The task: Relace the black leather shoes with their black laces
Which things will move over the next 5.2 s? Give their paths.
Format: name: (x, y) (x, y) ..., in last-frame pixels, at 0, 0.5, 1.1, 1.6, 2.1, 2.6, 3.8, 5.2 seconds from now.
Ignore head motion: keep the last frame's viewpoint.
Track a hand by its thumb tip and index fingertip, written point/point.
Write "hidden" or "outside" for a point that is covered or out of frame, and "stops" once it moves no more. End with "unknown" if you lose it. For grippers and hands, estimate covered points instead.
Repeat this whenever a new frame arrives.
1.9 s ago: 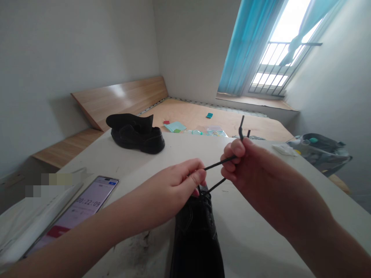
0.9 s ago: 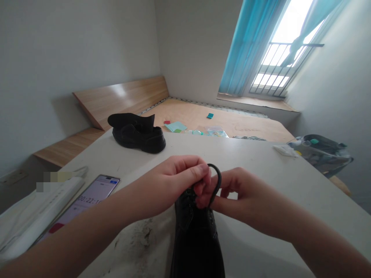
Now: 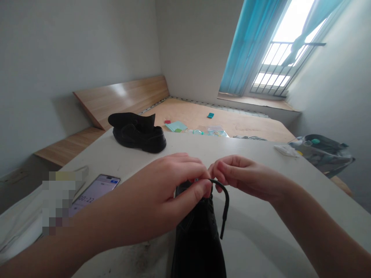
black shoelace: (217, 184) (218, 190) (217, 187) (218, 190) (215, 190) (198, 204) (204, 203) (205, 194)
left hand: (208, 183)/(208, 200) (208, 189)/(211, 207) (207, 186)/(210, 204) (208, 189)/(210, 206) (206, 189)/(204, 206) (167, 186)/(144, 200) (196, 208)/(194, 220) (200, 201)/(206, 200)
right hand: (216, 165)/(219, 187) (203, 213)/(204, 208) (214, 174)/(215, 197) (194, 201)/(206, 204) (223, 187)/(233, 192) (237, 195)/(248, 201) (211, 212)/(213, 219) (207, 202)/(208, 206)

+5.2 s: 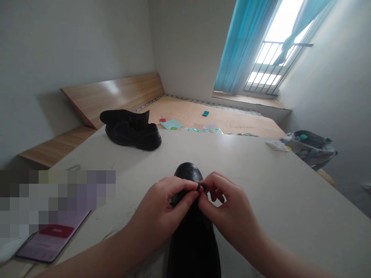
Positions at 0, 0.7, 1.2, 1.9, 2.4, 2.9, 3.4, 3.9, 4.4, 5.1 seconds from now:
black shoelace: (201, 187) (199, 186) (200, 188) (195, 188) (197, 189) (201, 193) (197, 190) (197, 192) (200, 199) (197, 196)
left hand: (195, 194)/(202, 192) (194, 193)/(199, 190) (193, 194)/(202, 193) (195, 189)/(192, 190) (192, 190)/(196, 188) (193, 191)/(200, 192) (199, 196)/(198, 208) (197, 196)/(202, 194) (195, 203)/(206, 200) (191, 199)/(196, 208)
right hand: (203, 194)/(203, 199) (203, 192)/(201, 196) (199, 191)/(197, 197) (201, 196)/(198, 198) (200, 195)/(197, 197) (202, 200)/(201, 207) (203, 201)/(199, 205) (202, 199)/(201, 202) stops

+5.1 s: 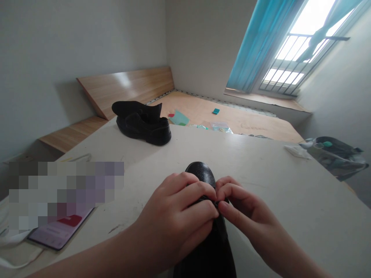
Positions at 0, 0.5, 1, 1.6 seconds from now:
left hand: (210, 207)/(216, 218) (203, 195)/(203, 205) (199, 214)/(207, 213) (200, 229)/(207, 233)
right hand: (217, 202)/(218, 208) (222, 191)/(219, 200) (219, 194)/(219, 202) (227, 198)/(223, 206)

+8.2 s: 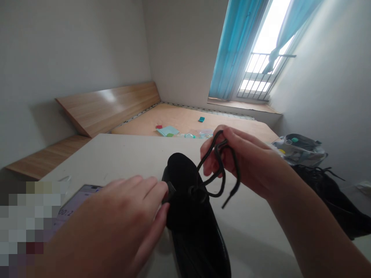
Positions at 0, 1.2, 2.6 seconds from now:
black leather shoe: hidden (177, 241) (190, 224)
black insole: (184, 189) (197, 195) (217, 181)
black shoelace: (219, 166) (221, 188) (221, 188)
right hand: (218, 128)/(210, 147) (192, 160)/(196, 166) (195, 177)/(204, 180)

